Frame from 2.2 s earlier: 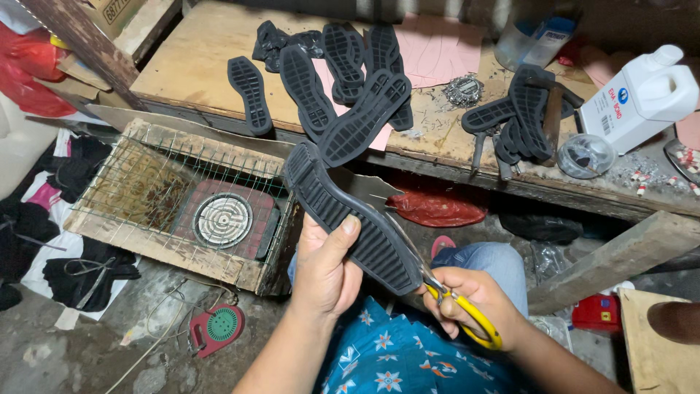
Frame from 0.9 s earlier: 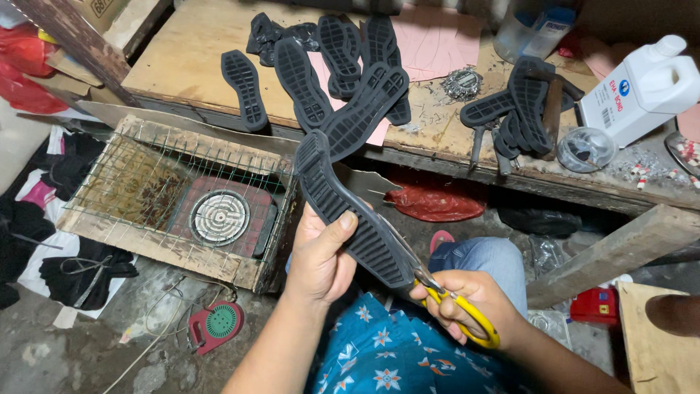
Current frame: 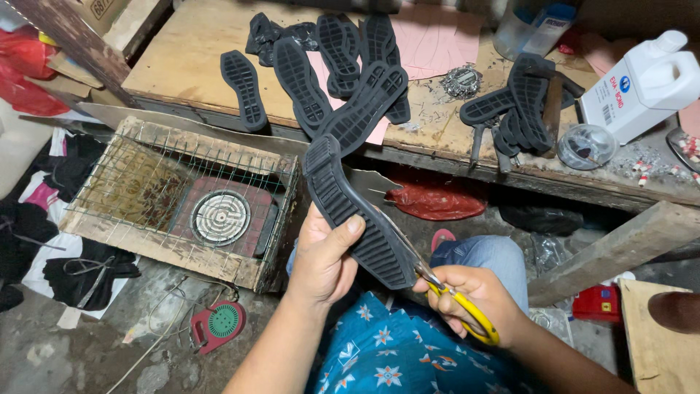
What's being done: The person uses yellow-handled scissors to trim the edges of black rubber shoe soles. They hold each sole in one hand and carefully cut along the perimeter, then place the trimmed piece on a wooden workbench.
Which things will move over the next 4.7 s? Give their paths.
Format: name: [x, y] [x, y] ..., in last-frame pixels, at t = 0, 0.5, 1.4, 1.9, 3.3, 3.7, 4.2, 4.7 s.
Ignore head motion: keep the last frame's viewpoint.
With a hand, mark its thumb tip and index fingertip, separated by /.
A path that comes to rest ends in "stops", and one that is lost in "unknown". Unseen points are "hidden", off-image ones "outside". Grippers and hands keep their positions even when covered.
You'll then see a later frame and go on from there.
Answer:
black rubber shoe sole: [353, 212] [350, 210] [356, 216] [358, 216] [353, 217] [354, 217] [370, 240] [380, 244]
left hand: [359, 221]/[354, 192] [357, 220]/[351, 200] [365, 227]/[362, 203] [366, 228]/[362, 201] [362, 228]/[361, 209] [363, 226]/[361, 203] [358, 224]/[364, 207] [370, 229]/[371, 211]
right hand: [442, 301]/[421, 291] [431, 303]/[416, 289] [433, 301]/[420, 287] [434, 300]/[424, 290] [437, 307]/[422, 301] [434, 306]/[421, 293] [433, 295]/[409, 282] [429, 298]/[413, 293]

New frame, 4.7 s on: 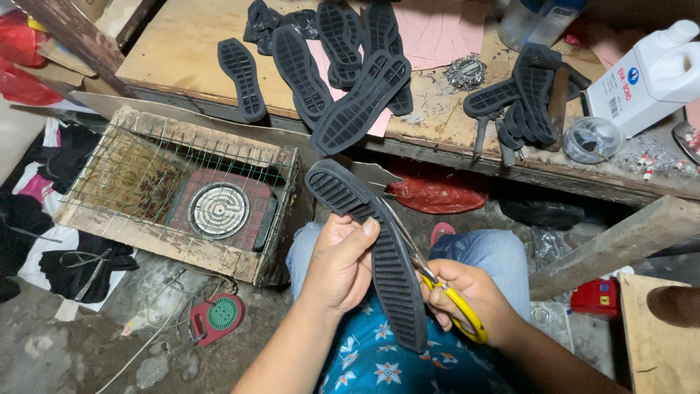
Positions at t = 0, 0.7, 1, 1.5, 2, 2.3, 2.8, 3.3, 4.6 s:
black rubber shoe sole: [383, 239] [384, 239] [385, 238] [378, 243] [388, 250] [388, 250] [395, 255] [389, 247] [391, 245]
left hand: [373, 224]/[374, 205] [373, 224]/[378, 205] [374, 225]/[374, 207] [360, 218]/[367, 200] [367, 227]/[376, 213] [369, 228]/[381, 215] [379, 233]/[388, 221] [375, 231]/[376, 187] [395, 237]/[365, 189]
right hand: [431, 293]/[415, 288] [434, 295]/[414, 287] [427, 299]/[414, 286] [436, 295]/[412, 280] [427, 291]/[411, 283] [422, 291]/[407, 279] [428, 282]/[413, 278] [420, 290]/[409, 281] [430, 288]/[417, 272]

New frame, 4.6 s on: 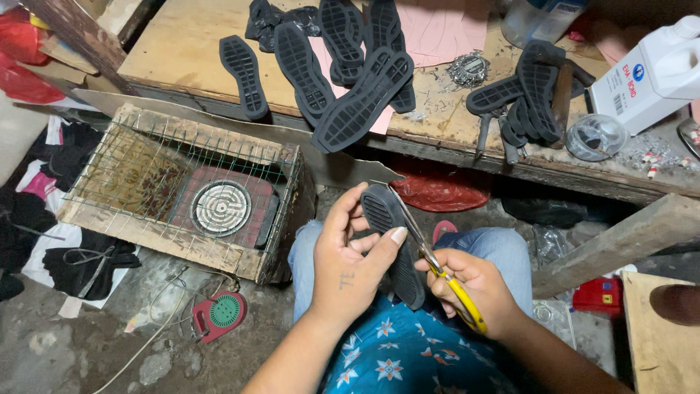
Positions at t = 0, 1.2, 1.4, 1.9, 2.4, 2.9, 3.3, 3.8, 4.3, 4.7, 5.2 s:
black rubber shoe sole: [394, 243] [380, 223] [382, 222] [393, 228] [344, 273] [328, 280] [328, 284] [329, 288] [330, 289] [355, 295] [383, 280]
yellow-handled scissors: [439, 269] [445, 272] [443, 273] [444, 275] [462, 219] [460, 227] [460, 228] [463, 227] [463, 232] [468, 220] [452, 226]
left hand: [398, 234]/[368, 186] [395, 241]/[371, 186] [397, 240]/[373, 186] [397, 242]/[374, 185] [330, 196]/[385, 182] [328, 203]/[399, 208] [331, 207]/[395, 231] [336, 213]/[404, 228] [336, 214]/[401, 243] [339, 232]/[377, 206] [349, 238]/[370, 192]
right hand: [433, 286]/[420, 270] [439, 290]/[425, 269] [441, 291]/[420, 271] [438, 295]/[426, 271] [458, 251]/[472, 205] [464, 265]/[477, 214] [462, 267]/[477, 215] [470, 266]/[481, 211] [469, 270]/[476, 217] [468, 262]/[480, 210] [450, 262]/[466, 217]

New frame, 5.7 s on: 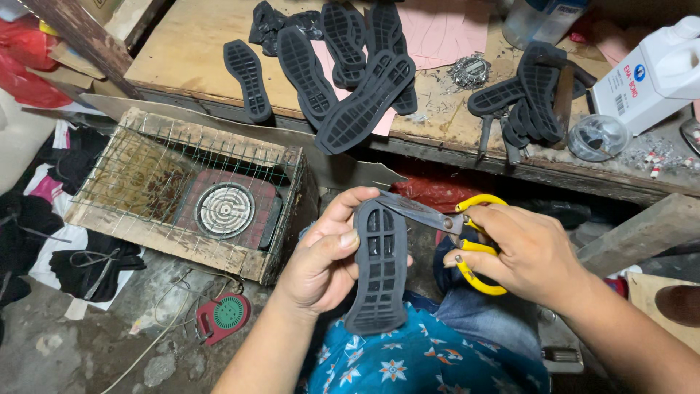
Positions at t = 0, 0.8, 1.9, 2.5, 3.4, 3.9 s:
black rubber shoe sole: [380, 271] [373, 264] [364, 274] [365, 277] [364, 281] [381, 256]
left hand: [351, 237]/[375, 194] [347, 233]/[376, 194] [345, 234]/[389, 203] [349, 234]/[392, 206] [354, 234]/[397, 214] [346, 240]/[378, 197]
right hand: [457, 262]/[471, 215] [456, 267]/[471, 221] [458, 275]/[471, 229] [458, 275]/[472, 227] [463, 276]/[475, 227] [455, 271]/[467, 223]

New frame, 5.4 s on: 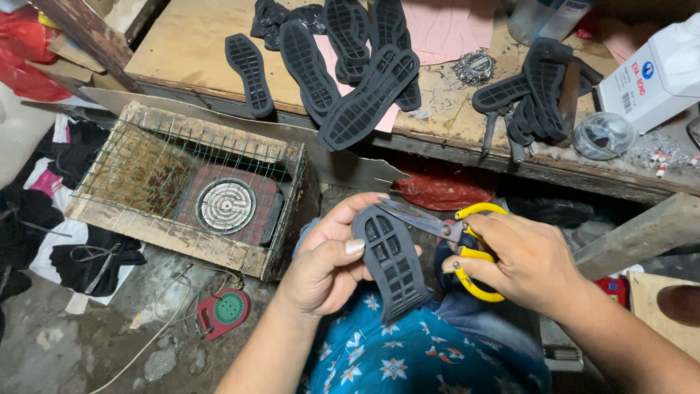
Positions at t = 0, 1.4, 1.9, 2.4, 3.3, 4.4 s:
black rubber shoe sole: [394, 265] [351, 232] [332, 227] [329, 222] [335, 225] [338, 224]
yellow-handled scissors: [454, 233] [447, 242] [450, 261] [463, 284] [462, 289] [460, 274]
left hand: [358, 243]/[381, 199] [357, 242]/[367, 216] [346, 241]/[353, 217] [349, 243]/[359, 220] [358, 242]/[369, 221] [377, 262]/[360, 188]
right hand: [453, 270]/[467, 224] [431, 275]/[434, 233] [443, 299]/[455, 256] [458, 316]/[444, 286] [468, 308]/[447, 291] [465, 318]/[459, 263]

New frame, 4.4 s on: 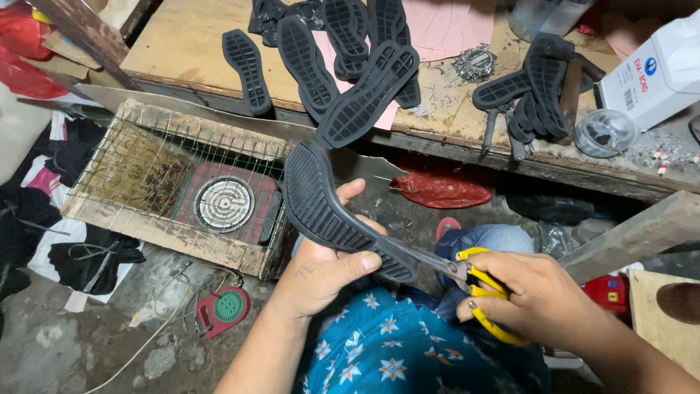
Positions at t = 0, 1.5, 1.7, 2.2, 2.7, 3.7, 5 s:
black rubber shoe sole: [337, 223] [334, 217] [333, 219] [343, 226] [349, 229] [358, 227] [371, 232]
yellow-handled scissors: [459, 274] [453, 275] [453, 275] [447, 272] [450, 269] [446, 297] [426, 286]
left hand: [376, 262]/[359, 187] [357, 233]/[361, 217] [359, 234]/[361, 224] [367, 240]/[363, 225] [367, 244]/[367, 228] [360, 232]/[372, 217] [374, 236]/[379, 220]
right hand: [465, 318]/[459, 262] [459, 313]/[459, 270] [458, 310]/[457, 265] [454, 309]/[455, 264] [457, 305]/[453, 259] [439, 314]/[421, 300] [425, 304]/[406, 286]

